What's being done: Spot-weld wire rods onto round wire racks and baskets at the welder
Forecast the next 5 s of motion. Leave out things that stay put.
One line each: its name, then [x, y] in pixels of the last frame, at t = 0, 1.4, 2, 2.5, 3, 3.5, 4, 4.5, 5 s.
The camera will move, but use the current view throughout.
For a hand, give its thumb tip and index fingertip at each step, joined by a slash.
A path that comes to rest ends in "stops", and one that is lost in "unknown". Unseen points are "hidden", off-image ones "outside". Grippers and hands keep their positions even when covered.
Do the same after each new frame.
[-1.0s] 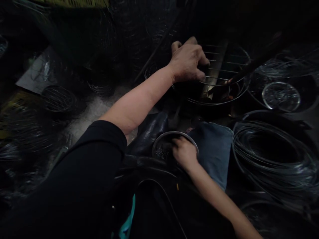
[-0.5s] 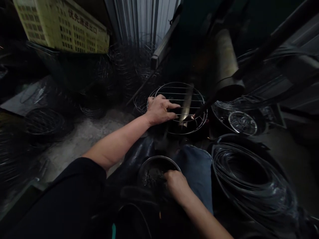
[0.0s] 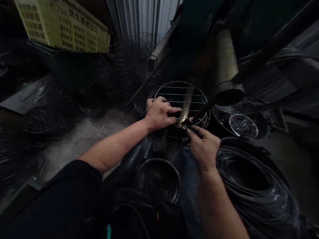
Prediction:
round wire rack: [180, 108] [182, 106] [182, 109] [182, 113] [175, 113] [178, 112] [181, 110] stops
left hand: [177, 119]/[181, 111] [179, 115]/[183, 108] [180, 116]/[182, 108] [179, 111]/[177, 107] [168, 118]/[167, 105] [172, 120]/[167, 107] [175, 119]/[171, 103] [174, 115]/[172, 102] [175, 113]/[173, 102]
right hand: [188, 129]/[187, 127] [191, 123]/[193, 123] [188, 131]/[190, 129] [186, 147]/[187, 144] [163, 179]/[158, 178] [188, 132]/[186, 130] [189, 130]/[190, 130] [190, 128]/[191, 127] [188, 128]/[189, 128]

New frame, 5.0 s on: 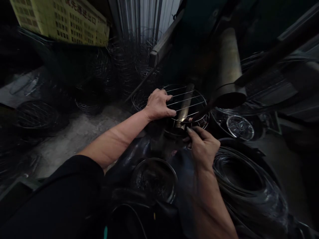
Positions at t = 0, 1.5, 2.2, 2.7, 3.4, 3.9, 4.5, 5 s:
round wire rack: [181, 110] [178, 112] [180, 110] [181, 109] [180, 109] [181, 114] [176, 114] [172, 115]
left hand: [174, 113]/[173, 101] [168, 110]/[166, 93] [167, 114]/[166, 89] [168, 112]/[169, 87] [170, 109]/[170, 85] [170, 109]/[169, 87] [159, 107]/[159, 103] [155, 108]/[156, 95]
right hand: [187, 129]/[188, 128] [161, 177]/[159, 174] [188, 132]/[187, 128] [186, 132]/[188, 131] [189, 127]/[190, 126] [187, 129]/[188, 129] [157, 184]/[154, 185] [172, 159]/[170, 154]

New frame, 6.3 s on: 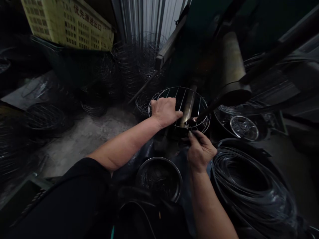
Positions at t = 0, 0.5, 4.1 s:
short wire rod: [189, 132] [194, 127] hidden
left hand: [180, 112]/[174, 110] [183, 108]/[178, 105] [166, 106]/[170, 94]
right hand: [190, 133]/[191, 132] [194, 126]/[195, 126] [192, 130]/[194, 131]

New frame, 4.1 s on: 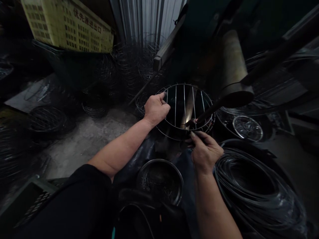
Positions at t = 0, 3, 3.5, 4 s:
round wire rack: [185, 112] hidden [177, 115] [177, 114]
right hand: [192, 132]/[194, 133] [156, 186]/[152, 185] [167, 188]/[159, 186] [181, 134]/[181, 131]

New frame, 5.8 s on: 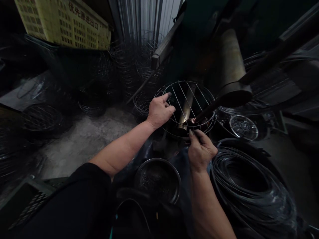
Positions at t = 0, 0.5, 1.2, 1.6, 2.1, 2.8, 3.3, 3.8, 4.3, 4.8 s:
left hand: [171, 109]/[172, 94] [171, 108]/[172, 93] [171, 107]/[175, 97] [174, 106]/[177, 102] [172, 107]/[175, 95] [176, 111]/[176, 96] [176, 111]/[177, 95] [177, 108]/[179, 93] stops
right hand: [191, 131]/[191, 130] [191, 129]/[190, 128] [192, 127]/[192, 127] [185, 148]/[183, 144] [160, 184]/[155, 184] [191, 131]/[189, 127] [188, 135]/[189, 132] [190, 126]/[190, 126] [191, 130]/[192, 129] [193, 129]/[193, 127]

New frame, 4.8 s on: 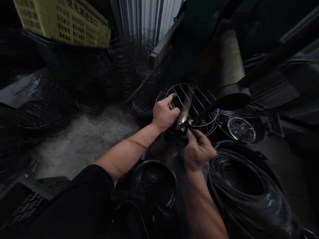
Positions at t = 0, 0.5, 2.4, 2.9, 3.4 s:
round wire rack: [188, 110] [187, 112] [187, 126] [189, 126] [186, 126]
left hand: [175, 110]/[178, 95] [175, 109]/[178, 94] [172, 122]/[171, 122] [185, 114]/[175, 119] unknown
right hand: [190, 131]/[190, 129] [188, 131]/[188, 130] [208, 141]/[211, 137] [202, 144]/[206, 140] [199, 143]/[202, 140]

